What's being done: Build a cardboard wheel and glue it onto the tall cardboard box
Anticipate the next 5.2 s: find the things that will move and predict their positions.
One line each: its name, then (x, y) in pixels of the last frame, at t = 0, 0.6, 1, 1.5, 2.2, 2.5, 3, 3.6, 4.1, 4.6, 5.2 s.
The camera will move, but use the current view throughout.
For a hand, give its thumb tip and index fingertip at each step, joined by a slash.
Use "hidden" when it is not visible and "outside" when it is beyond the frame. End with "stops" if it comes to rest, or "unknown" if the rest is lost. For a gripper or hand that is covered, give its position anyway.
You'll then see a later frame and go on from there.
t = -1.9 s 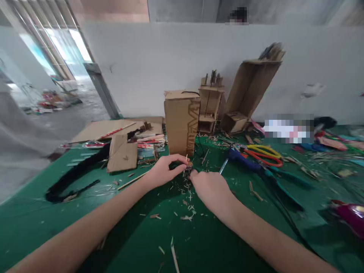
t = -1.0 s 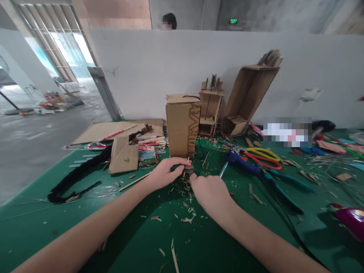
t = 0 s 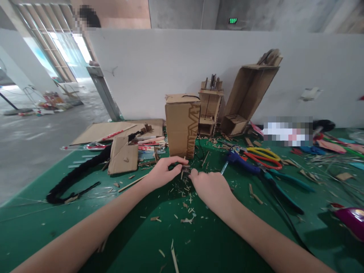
left hand: (181, 165)/(189, 164) (184, 166)/(191, 163) (183, 166)/(187, 153) (184, 167)/(191, 166) (184, 168)/(188, 167) (186, 170)/(186, 168) (184, 169)/(189, 166) (185, 171)/(190, 166) (185, 172)/(189, 167) (184, 171)/(188, 167) (186, 171)/(186, 167)
right hand: (198, 177)/(197, 178) (194, 175)/(200, 179) (193, 175)/(201, 179) (194, 179)/(201, 183) (195, 177)/(201, 181) (195, 181)/(200, 186) (195, 181)/(201, 188) (195, 177)/(201, 183) (195, 178)/(201, 181) (194, 179)/(201, 184) (195, 181)/(200, 189)

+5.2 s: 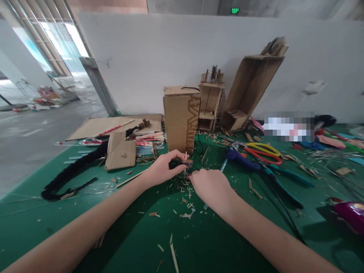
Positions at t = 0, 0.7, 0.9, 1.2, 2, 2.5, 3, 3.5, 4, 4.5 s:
right hand: (194, 177)/(198, 185) (193, 176)/(200, 184) (193, 172)/(200, 176) (194, 175)/(200, 181) (193, 176)/(198, 182) (194, 177)/(197, 184) (194, 178)/(202, 186) (192, 171)/(199, 174) stops

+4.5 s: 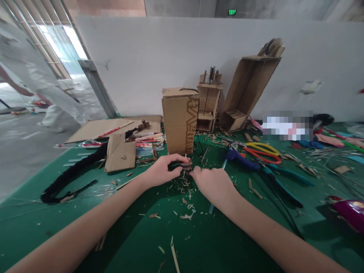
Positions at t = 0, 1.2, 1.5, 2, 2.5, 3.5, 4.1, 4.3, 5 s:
left hand: (181, 168)/(190, 163) (182, 169)/(186, 165) (182, 169)/(186, 165) (184, 169)/(189, 163) (181, 169)/(189, 165) (182, 170)/(187, 166) (184, 170)/(184, 165) stops

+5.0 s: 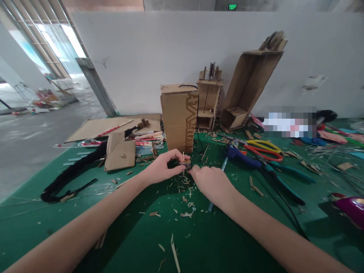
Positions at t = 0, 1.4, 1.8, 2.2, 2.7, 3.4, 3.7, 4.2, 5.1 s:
left hand: (184, 167)/(182, 164) (183, 166)/(187, 162) (184, 168)/(184, 163) (183, 167)/(182, 163) (182, 166)/(182, 163) (185, 164)/(182, 160) (185, 165)/(182, 162) (184, 163)/(183, 159) (184, 161)/(189, 157)
right hand: (192, 171)/(197, 174) (193, 173)/(198, 176) (192, 172)/(198, 176) (191, 172)/(198, 175) (193, 176)/(197, 183) (191, 173)/(199, 178) (192, 173)/(198, 179) (193, 176)/(201, 185) (191, 171)/(199, 177)

